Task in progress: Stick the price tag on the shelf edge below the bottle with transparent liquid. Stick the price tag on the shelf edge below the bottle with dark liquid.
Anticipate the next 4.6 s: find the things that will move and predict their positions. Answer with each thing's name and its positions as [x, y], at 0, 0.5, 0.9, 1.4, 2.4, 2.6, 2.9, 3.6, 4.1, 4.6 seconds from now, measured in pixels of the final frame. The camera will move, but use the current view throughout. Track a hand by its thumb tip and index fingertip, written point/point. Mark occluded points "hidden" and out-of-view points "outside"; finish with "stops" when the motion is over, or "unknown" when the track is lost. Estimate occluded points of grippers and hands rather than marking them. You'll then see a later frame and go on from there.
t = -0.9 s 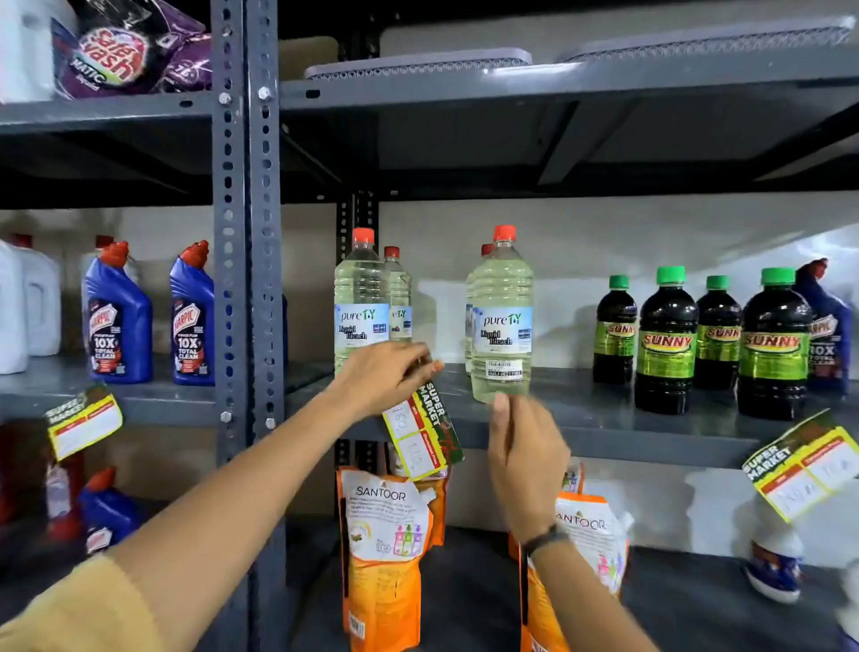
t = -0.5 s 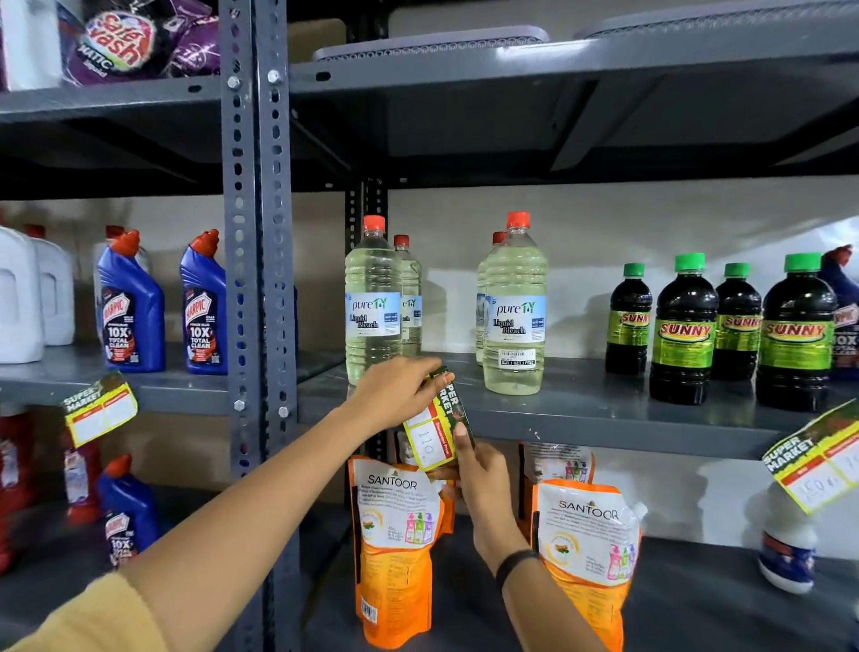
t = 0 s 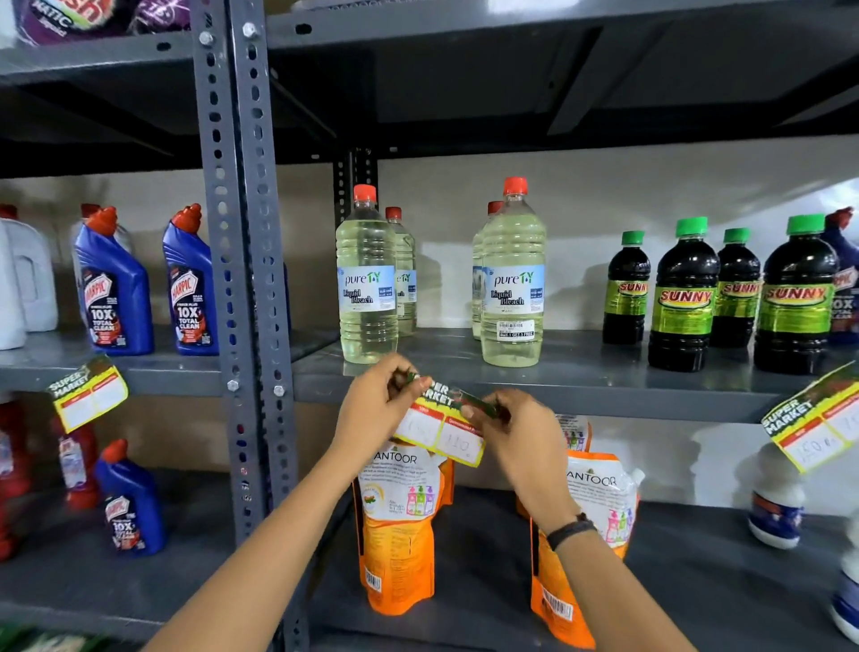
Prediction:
yellow supermarket price tag: [817, 418] [817, 418] [817, 418] [817, 418] [828, 416] [830, 419] outside [828, 459] [834, 433] [846, 434]
left hand: [429, 379]/[415, 388] [424, 402]/[406, 409] [424, 384]/[404, 395] [445, 382]/[416, 370] [787, 413]/[762, 451] [794, 410]/[769, 445] [804, 373]/[814, 418] [781, 423]/[758, 451] [793, 395]/[756, 381] [814, 392]/[784, 394]
right hand: [465, 404]/[480, 419] [463, 415]/[480, 418] [465, 387]/[483, 395] [465, 385]/[488, 383] [851, 375]/[851, 343] [832, 368]/[825, 346] outside [842, 429]/outside [844, 398]/outside outside

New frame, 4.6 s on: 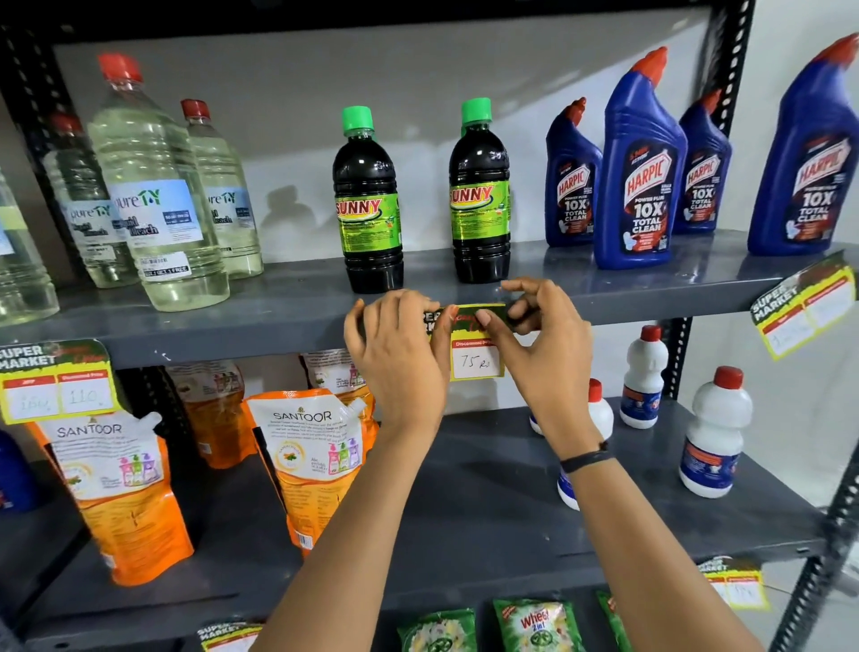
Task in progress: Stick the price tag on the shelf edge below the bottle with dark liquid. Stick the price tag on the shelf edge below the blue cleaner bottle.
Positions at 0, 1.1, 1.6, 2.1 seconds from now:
yellow supermarket price tag: [455, 343] [500, 343] stops
yellow supermarket price tag: [803, 305] [841, 305] [844, 337] [848, 313]
left hand: [445, 301]/[429, 306] [760, 287]/[763, 324] [770, 304]/[760, 337] [779, 282]/[757, 318]
right hand: [481, 309]/[502, 285] [828, 245]/[812, 248] [827, 296]/[830, 301] [838, 272]/[849, 282]

